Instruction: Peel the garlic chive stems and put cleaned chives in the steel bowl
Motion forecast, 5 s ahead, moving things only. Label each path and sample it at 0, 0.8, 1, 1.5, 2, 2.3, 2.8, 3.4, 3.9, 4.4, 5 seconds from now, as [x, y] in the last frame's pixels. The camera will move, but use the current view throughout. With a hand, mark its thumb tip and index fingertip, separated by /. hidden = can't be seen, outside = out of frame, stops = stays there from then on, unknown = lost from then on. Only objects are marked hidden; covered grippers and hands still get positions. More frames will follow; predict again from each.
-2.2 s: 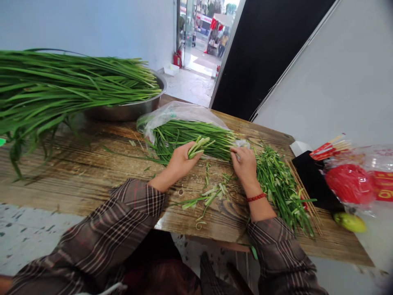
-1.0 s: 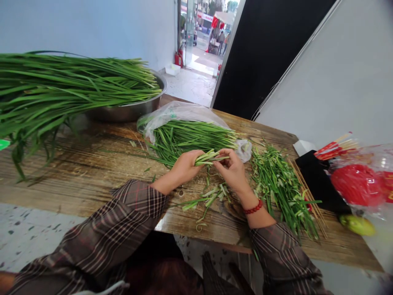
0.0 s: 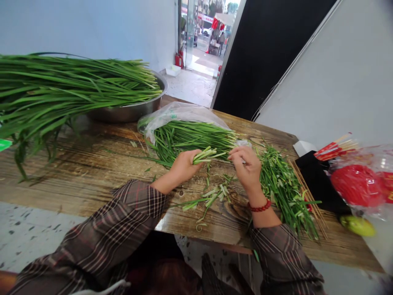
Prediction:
bunch of garlic chives: [199, 157] [200, 158] [201, 158] [198, 154] [200, 156] [202, 161] [195, 151] [194, 150] [195, 153] [201, 160] [203, 160]
left hand: [204, 160]/[202, 164] [208, 162]/[205, 165] [208, 162]/[205, 165] [206, 158]/[203, 163] [203, 161]/[203, 162] [200, 165]/[208, 161] [198, 154]/[197, 157] [201, 153]/[199, 155] [204, 152]/[206, 150] [203, 164]/[203, 166] [204, 164]/[203, 166]
right hand: [233, 154]/[228, 161] [218, 157]/[216, 157] [229, 152]/[227, 154] [214, 162]/[213, 158] [225, 154]/[226, 152] [219, 157]/[221, 157] [213, 168]/[212, 171] [234, 154]/[233, 152] [226, 153]/[224, 156] [213, 162]/[217, 155] [214, 165]/[216, 155]

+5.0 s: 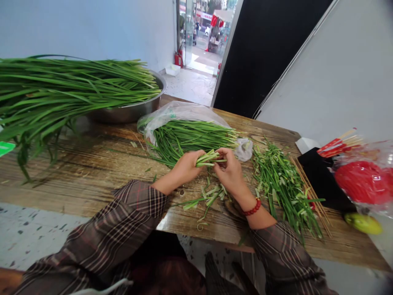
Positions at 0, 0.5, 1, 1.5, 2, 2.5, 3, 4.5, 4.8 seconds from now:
bunch of garlic chives: [203, 159] [200, 157] [199, 159] [199, 157] [198, 155] [195, 149] [194, 149] [202, 157] [202, 157]
left hand: [205, 163]/[204, 165] [204, 162]/[204, 163] [204, 163]/[202, 166] [203, 162]/[202, 164] [204, 159]/[203, 161] [205, 156]/[201, 151] [201, 152]/[200, 156] [207, 160]/[202, 164] [207, 162]/[204, 164]
right hand: [215, 164]/[216, 154] [237, 151]/[234, 151] [215, 162]/[214, 162] [236, 148]/[231, 157] [215, 164]/[215, 142] [205, 174]/[199, 164] [234, 152]/[231, 154] [215, 162]/[218, 152] [216, 162]/[218, 152]

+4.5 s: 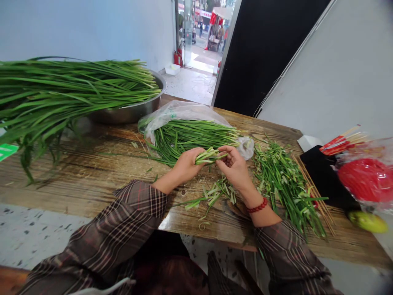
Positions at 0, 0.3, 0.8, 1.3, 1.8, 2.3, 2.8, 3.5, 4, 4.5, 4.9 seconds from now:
bunch of garlic chives: [203, 157] [202, 156] [201, 155] [202, 159] [203, 159] [202, 159] [186, 144] [190, 147] [200, 153] [201, 154] [194, 146]
left hand: [208, 160]/[203, 163] [208, 161]/[205, 164] [207, 161]/[205, 162] [205, 164]/[204, 164] [202, 165]/[209, 162] [205, 163]/[206, 164] [191, 146]/[191, 145] [199, 147]/[201, 146] [206, 158]/[205, 159] [206, 158]/[204, 160] [202, 150]/[199, 152]
right hand: [215, 161]/[219, 151] [217, 162]/[219, 151] [235, 150]/[232, 155] [219, 156]/[218, 161] [221, 156]/[222, 160] [243, 145]/[238, 147] [239, 148]/[236, 145] [227, 155]/[225, 154] [224, 152]/[220, 151] [226, 155]/[227, 145] [232, 151]/[235, 141]

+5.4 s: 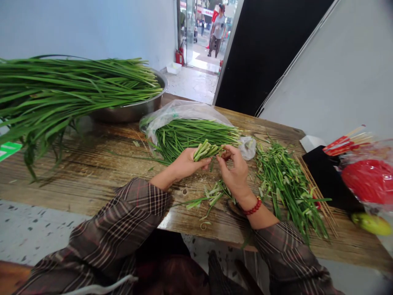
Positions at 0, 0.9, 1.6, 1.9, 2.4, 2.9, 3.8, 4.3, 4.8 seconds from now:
bunch of garlic chives: [201, 152] [205, 157] [206, 159] [206, 159] [203, 154] [207, 163] [208, 159] [205, 163] [195, 163]
left hand: [214, 160]/[209, 166] [212, 164]/[212, 162] [209, 165]/[209, 166] [210, 165]/[209, 167] [211, 160]/[210, 162] [209, 169]/[213, 168] [207, 165]/[211, 157] [206, 164]/[211, 144] [203, 161]/[203, 132]
right hand: [221, 158]/[223, 147] [228, 154]/[226, 153] [218, 162]/[216, 164] [218, 159]/[215, 162] [241, 148]/[237, 147] [221, 158]/[220, 164] [229, 157]/[233, 142] unknown

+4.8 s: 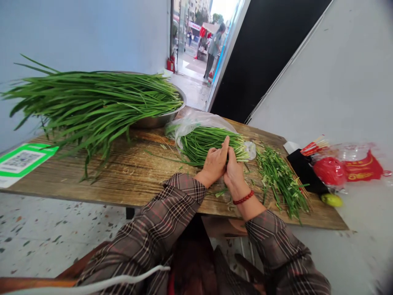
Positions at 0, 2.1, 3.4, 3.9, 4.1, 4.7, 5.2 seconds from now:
bunch of garlic chives: [221, 160] [279, 155] [300, 152] [327, 157] [374, 166] [263, 171] [204, 141]
left hand: [225, 159]/[228, 137] [230, 145]/[229, 153] [204, 140]/[204, 140] [196, 148]/[196, 152] [191, 135]/[192, 128] [268, 189]/[270, 176] [211, 147]/[210, 147]
right hand: [230, 148]/[225, 147] [349, 138]/[336, 150] [383, 143]/[365, 152] outside outside [337, 131]/[307, 151] [230, 171]/[222, 157]

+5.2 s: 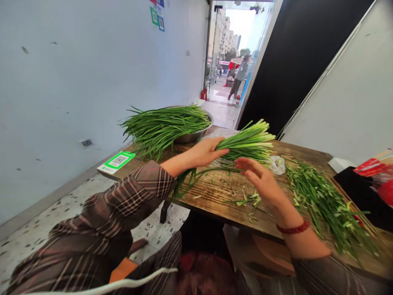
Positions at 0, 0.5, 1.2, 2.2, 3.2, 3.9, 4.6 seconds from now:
bunch of garlic chives: [224, 147] [175, 116] [170, 119] stops
left hand: [228, 151]/[227, 152] [193, 118]/[189, 111] [183, 130]/[183, 121] [191, 144]/[194, 145] [217, 181]/[219, 179] [190, 170]/[190, 163] [229, 153]/[231, 150]
right hand: [245, 172]/[239, 161] [241, 195]/[238, 185] [241, 197]/[240, 188] [245, 196]/[239, 187] [218, 218]/[217, 194] [238, 195]/[234, 183] [255, 154]/[253, 147]

